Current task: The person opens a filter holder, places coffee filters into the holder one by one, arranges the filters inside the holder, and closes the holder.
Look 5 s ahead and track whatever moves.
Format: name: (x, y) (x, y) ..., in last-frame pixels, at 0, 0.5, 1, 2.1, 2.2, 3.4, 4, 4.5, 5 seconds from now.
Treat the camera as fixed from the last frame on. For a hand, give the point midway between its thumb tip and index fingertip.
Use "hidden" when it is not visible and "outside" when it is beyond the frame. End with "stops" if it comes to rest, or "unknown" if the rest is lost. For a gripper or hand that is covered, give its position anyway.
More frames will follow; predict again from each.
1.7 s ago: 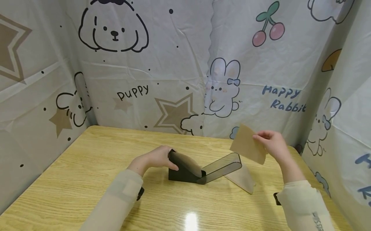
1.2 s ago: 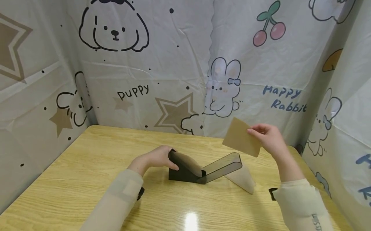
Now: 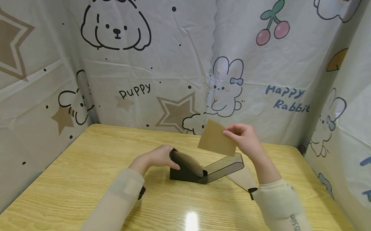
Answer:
brown paper coffee filter: (217, 139) (207, 144) (201, 146) (193, 157) (193, 157) (191, 162) stops
right hand: (218, 132) (207, 137) (201, 139) (191, 149) (190, 150) (187, 155) (186, 156) (185, 158) (187, 155)

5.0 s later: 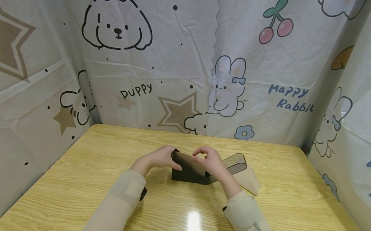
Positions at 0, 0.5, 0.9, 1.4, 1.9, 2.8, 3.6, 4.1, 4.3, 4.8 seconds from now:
brown paper coffee filter: (247, 178) (247, 178) (245, 180) (245, 179) (248, 173) (250, 158) (248, 145) (243, 137) (240, 136) (227, 136)
right hand: (189, 155) (241, 137) (241, 167) (240, 171) (245, 165) (248, 152) (248, 142) (245, 135) (243, 135) (233, 133)

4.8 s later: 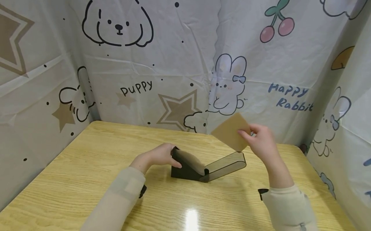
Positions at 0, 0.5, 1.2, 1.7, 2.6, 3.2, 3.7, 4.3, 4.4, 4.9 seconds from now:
brown paper coffee filter: (231, 132) (223, 132) (213, 137) (206, 143) (196, 153) (193, 157) (190, 159) (187, 158) stops
right hand: (233, 131) (226, 131) (217, 138) (208, 142) (196, 151) (191, 155) (187, 156) (187, 158) stops

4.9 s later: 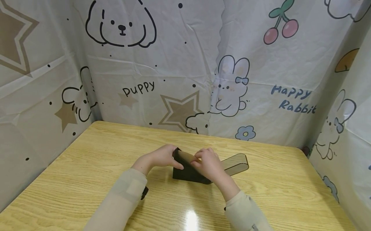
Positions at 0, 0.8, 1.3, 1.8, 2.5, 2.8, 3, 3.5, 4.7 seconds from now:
right hand: (188, 161) (188, 162) (188, 160) (215, 158) (224, 157) (217, 154) (212, 156) (206, 161) (195, 164)

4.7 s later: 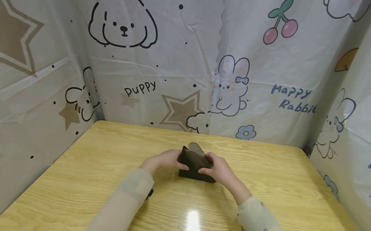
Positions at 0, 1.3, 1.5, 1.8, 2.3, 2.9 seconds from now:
black filter holder with translucent lid: (195, 167) (196, 166) (196, 165) (196, 166) (199, 165) (210, 164)
left hand: (186, 162) (187, 163) (187, 163) (188, 162) (191, 162) (201, 161)

